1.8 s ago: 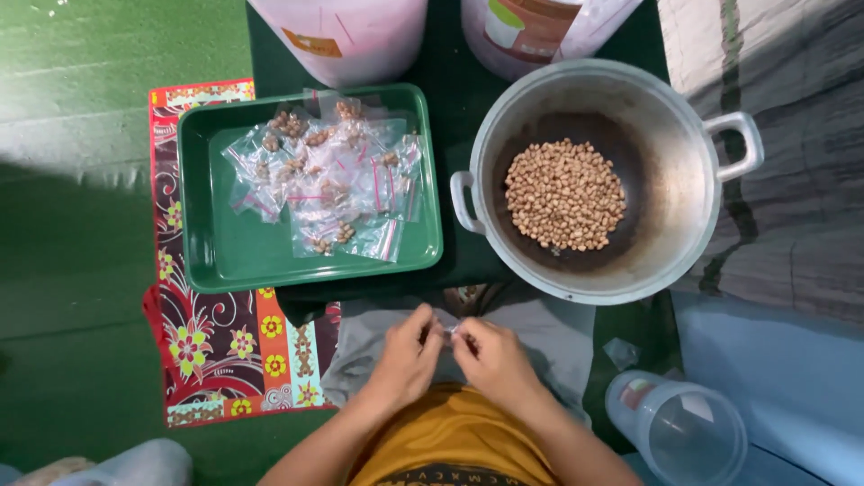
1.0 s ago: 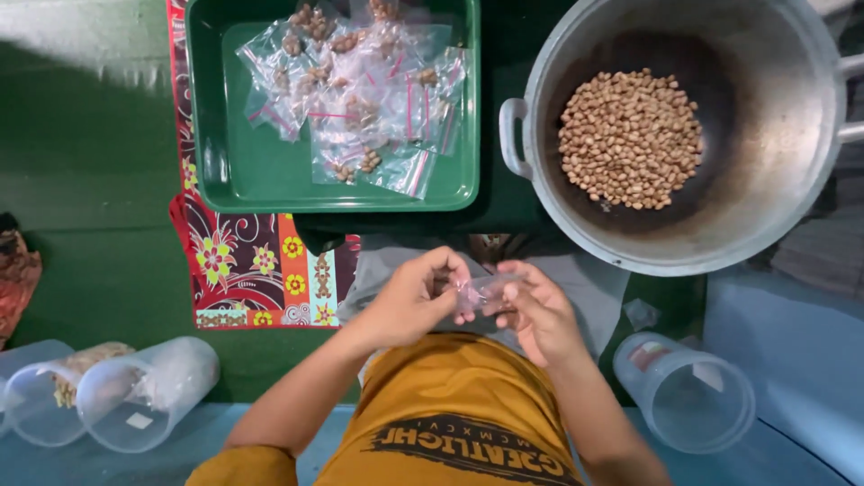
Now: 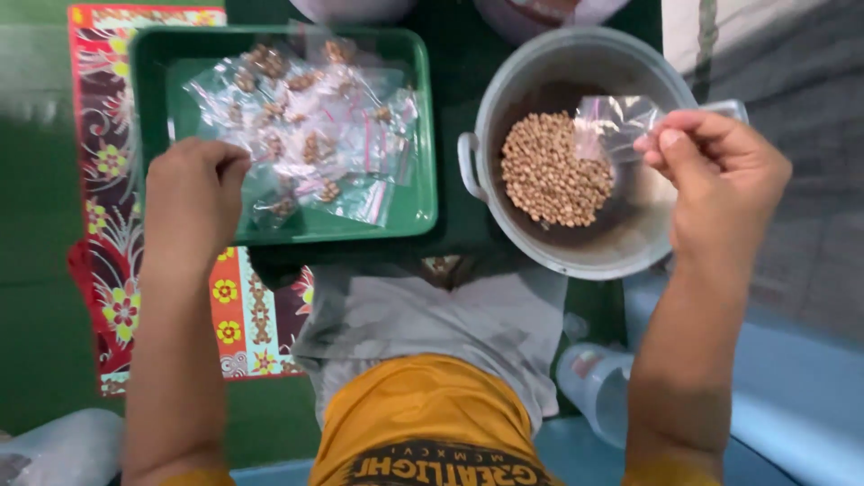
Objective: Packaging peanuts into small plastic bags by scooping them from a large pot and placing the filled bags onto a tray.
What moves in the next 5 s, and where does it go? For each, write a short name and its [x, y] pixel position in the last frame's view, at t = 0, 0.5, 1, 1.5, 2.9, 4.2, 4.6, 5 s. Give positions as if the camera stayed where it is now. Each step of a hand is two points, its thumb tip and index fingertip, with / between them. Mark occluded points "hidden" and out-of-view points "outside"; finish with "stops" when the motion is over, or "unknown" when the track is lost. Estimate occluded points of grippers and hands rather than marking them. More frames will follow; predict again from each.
small clear zip bag: hidden [301, 216] [426, 281] [456, 287] [524, 285] hidden hidden hidden
small clear zip bag: hidden hidden hidden hidden hidden [268, 208] [388, 245] [428, 275]
left hand: [243, 169]/[240, 160] [258, 237]/[259, 219] [418, 315]/[416, 313] [448, 310]/[450, 307] [386, 259]/[380, 245] [253, 205]/[252, 195] [381, 286]/[382, 273] [414, 296]/[410, 285]

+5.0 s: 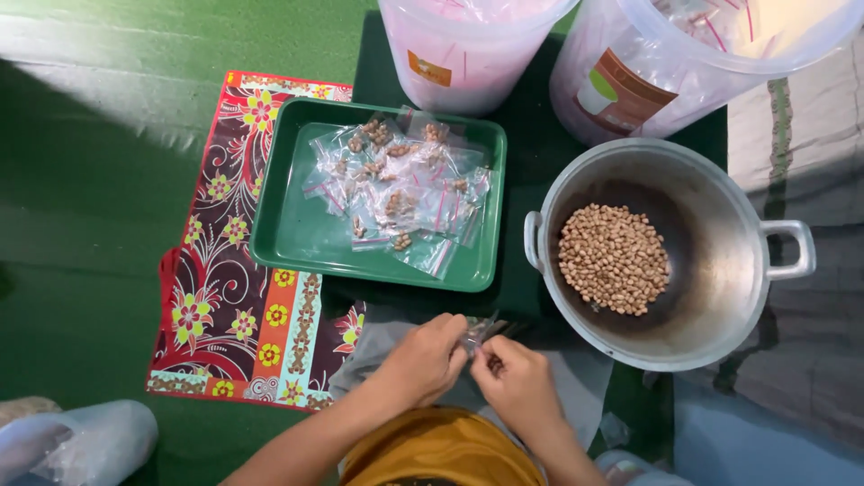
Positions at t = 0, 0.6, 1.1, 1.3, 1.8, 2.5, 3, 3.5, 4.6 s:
small clear zip bag: [479, 333] [493, 361] [641, 274] [656, 251] [639, 51] hidden hidden hidden hidden
small clear zip bag: hidden hidden hidden [336, 211] [324, 226] [453, 348] [478, 375] [447, 383] [486, 414]
left hand: [463, 351]/[461, 339] [469, 371]/[461, 367] [355, 219]/[343, 181] [324, 201]/[324, 190] [335, 226]/[321, 197] [434, 361]/[436, 354] [467, 390]/[464, 387] [442, 389]/[435, 396] [478, 423]/[474, 426]
right hand: [482, 360]/[487, 361] [514, 369]/[510, 357] [672, 284]/[675, 275] [695, 259]/[697, 244] [672, 94]/[679, 76] [447, 387]/[449, 381] [481, 385]/[482, 389] [453, 395]/[456, 395] [488, 428]/[497, 445]

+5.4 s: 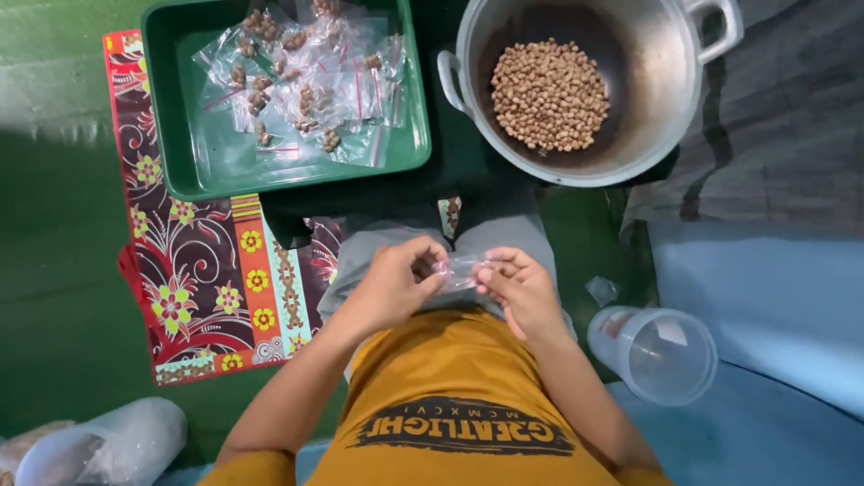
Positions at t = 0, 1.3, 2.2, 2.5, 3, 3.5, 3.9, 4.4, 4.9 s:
small clear zip bag: hidden hidden [432, 229] [442, 214] [440, 222] [447, 221] [559, 86] outside hidden
left hand: [442, 278]/[443, 265] [248, 69]/[241, 42] [430, 221]/[425, 229] [437, 231]/[433, 229] [424, 232]/[425, 218] [426, 207]/[426, 195] [365, 109]/[372, 62] [340, 86]/[342, 75] [250, 71]/[245, 66]

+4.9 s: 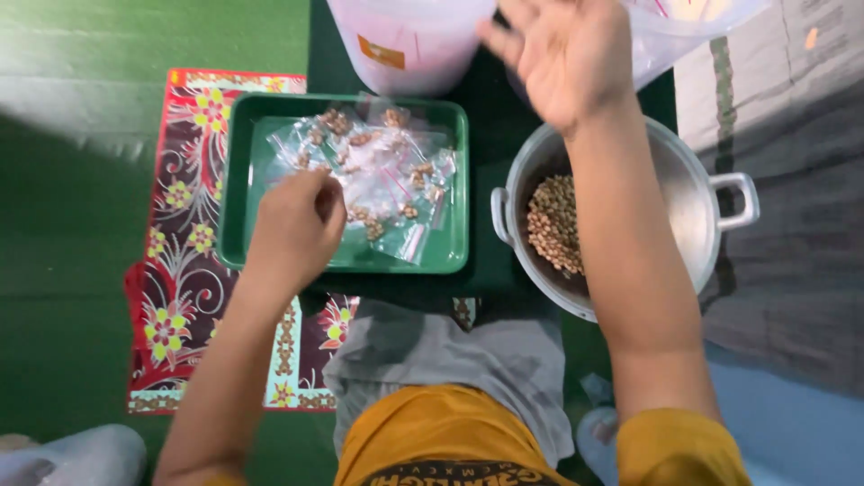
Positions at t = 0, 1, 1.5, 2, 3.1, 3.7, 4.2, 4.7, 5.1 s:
small clear zip bag: [337, 200] [479, 307] [480, 321] [482, 358] [609, 128] hidden hidden hidden hidden
small clear zip bag: hidden hidden hidden hidden hidden [324, 207] [465, 355] [473, 369] [478, 380]
left hand: [334, 202]/[332, 198] [481, 344]/[471, 345] [469, 333]/[467, 332] [466, 357]/[459, 356] [368, 188]/[371, 180] [322, 202]/[327, 198] [462, 368]/[454, 368] [461, 377]/[455, 374] [463, 389]/[467, 381]
right hand: outside [483, 346]/[484, 336] [485, 340]/[493, 344] [497, 354]/[473, 329] [660, 146]/[662, 134] [468, 213]/[460, 178] [467, 363]/[471, 362] [484, 386]/[491, 387] [505, 371]/[482, 345]

